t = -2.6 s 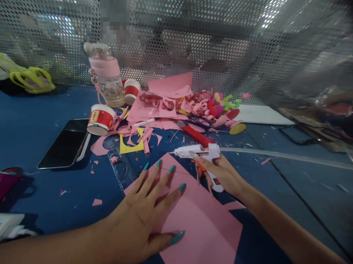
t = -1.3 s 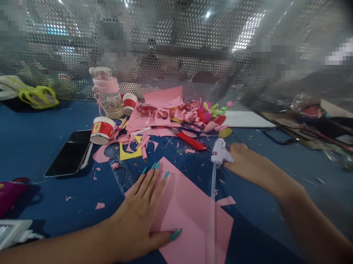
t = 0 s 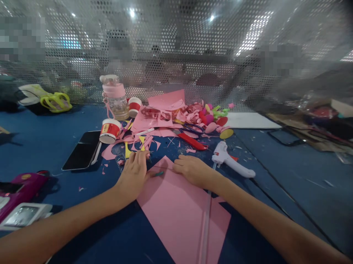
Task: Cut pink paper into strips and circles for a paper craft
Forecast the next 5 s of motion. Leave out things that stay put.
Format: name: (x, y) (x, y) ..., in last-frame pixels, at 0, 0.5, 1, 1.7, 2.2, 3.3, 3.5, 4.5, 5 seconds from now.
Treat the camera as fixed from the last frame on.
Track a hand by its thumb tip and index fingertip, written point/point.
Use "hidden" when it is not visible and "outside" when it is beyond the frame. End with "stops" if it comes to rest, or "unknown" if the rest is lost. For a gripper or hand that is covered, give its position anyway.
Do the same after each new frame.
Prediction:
left hand: (154, 167)/(151, 155) (149, 164)/(153, 163) (150, 151)/(149, 148) (146, 168)/(150, 145) (158, 170)/(154, 149) (155, 170)/(153, 154) (155, 170)/(154, 154) (140, 154)/(137, 140) (135, 146)/(135, 141)
right hand: (176, 169)/(175, 174) (178, 156)/(180, 161) (183, 150)/(191, 164) (186, 148)/(194, 160) (180, 147)/(190, 161) (178, 152)/(184, 161) (178, 153)/(183, 159) (181, 147)/(187, 159) (186, 145)/(188, 155)

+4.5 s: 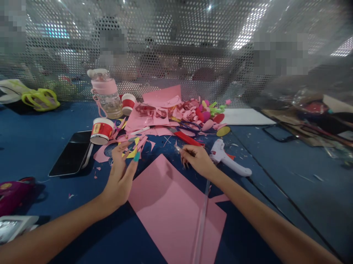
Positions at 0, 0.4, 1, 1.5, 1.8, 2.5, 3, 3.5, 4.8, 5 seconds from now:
left hand: (134, 157)/(130, 142) (128, 149)/(128, 142) (158, 181)/(149, 155) (157, 173)/(150, 157) (157, 171)/(151, 163) (159, 171)/(159, 163) stops
right hand: (177, 148)/(184, 160) (182, 146)/(185, 156) (183, 146)/(184, 156) (183, 149)/(185, 158) (185, 147)/(186, 157) (183, 148)/(185, 157) (183, 148)/(185, 157) (182, 148)/(185, 157) (200, 138)/(186, 155) (197, 139)/(189, 155)

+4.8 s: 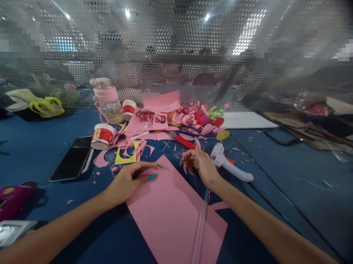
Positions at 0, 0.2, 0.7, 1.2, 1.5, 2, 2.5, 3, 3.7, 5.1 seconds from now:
right hand: (197, 142)/(184, 160) (194, 144)/(186, 160) (182, 151)/(189, 163) (181, 151)/(187, 162) (181, 150)/(187, 162) (190, 145)/(185, 159) (182, 151)/(186, 162) (179, 152)/(185, 162) stops

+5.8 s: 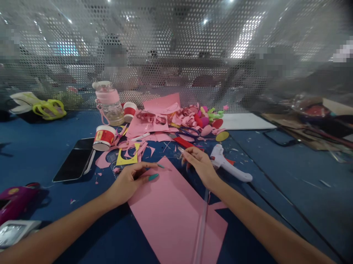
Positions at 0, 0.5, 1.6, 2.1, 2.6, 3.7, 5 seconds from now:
large pink paper sheet: (176, 211) (176, 213) (177, 216) (175, 216) (175, 215) (175, 215) (175, 225)
left hand: (156, 176)/(158, 166) (155, 176)/(159, 166) (156, 177)/(158, 166) (156, 180)/(159, 168) (155, 179)/(156, 171) (154, 180)/(157, 172) (164, 156)/(159, 163)
right hand: (182, 151)/(184, 156) (178, 165)/(177, 151) (178, 156)/(184, 161) (179, 156)/(183, 161) (178, 156)/(184, 162) (179, 155)/(183, 163) (177, 161)/(180, 166)

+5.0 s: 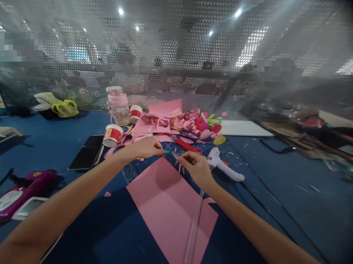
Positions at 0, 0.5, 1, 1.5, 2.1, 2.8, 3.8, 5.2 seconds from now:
left hand: (165, 152)/(161, 159) (167, 155)/(160, 159) (168, 155)/(159, 159) (167, 154)/(159, 158) (168, 154)/(160, 157) (165, 155)/(158, 160) (159, 163)/(159, 163) (157, 161)/(157, 161)
right hand: (176, 157)/(179, 162) (178, 155)/(180, 162) (179, 155)/(181, 163) (178, 156)/(181, 163) (179, 155)/(182, 163) (178, 157)/(180, 163) (174, 160)/(176, 167) (174, 161)/(178, 170)

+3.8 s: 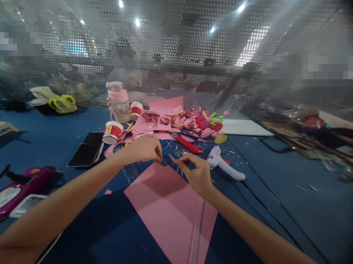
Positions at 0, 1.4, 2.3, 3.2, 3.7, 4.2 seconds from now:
white hot glue gun: (221, 161) (221, 161) (221, 161) (221, 161) (221, 161) (229, 162)
left hand: (161, 161)/(161, 162) (159, 160)/(158, 159) (162, 165)/(159, 163) (162, 168)/(161, 164) (161, 165)/(159, 162) (160, 160)/(160, 158)
right hand: (176, 158)/(178, 166) (176, 160)/(180, 169) (176, 159)/(179, 167) (176, 159)/(175, 166) (178, 154)/(182, 162) (198, 152)/(198, 162)

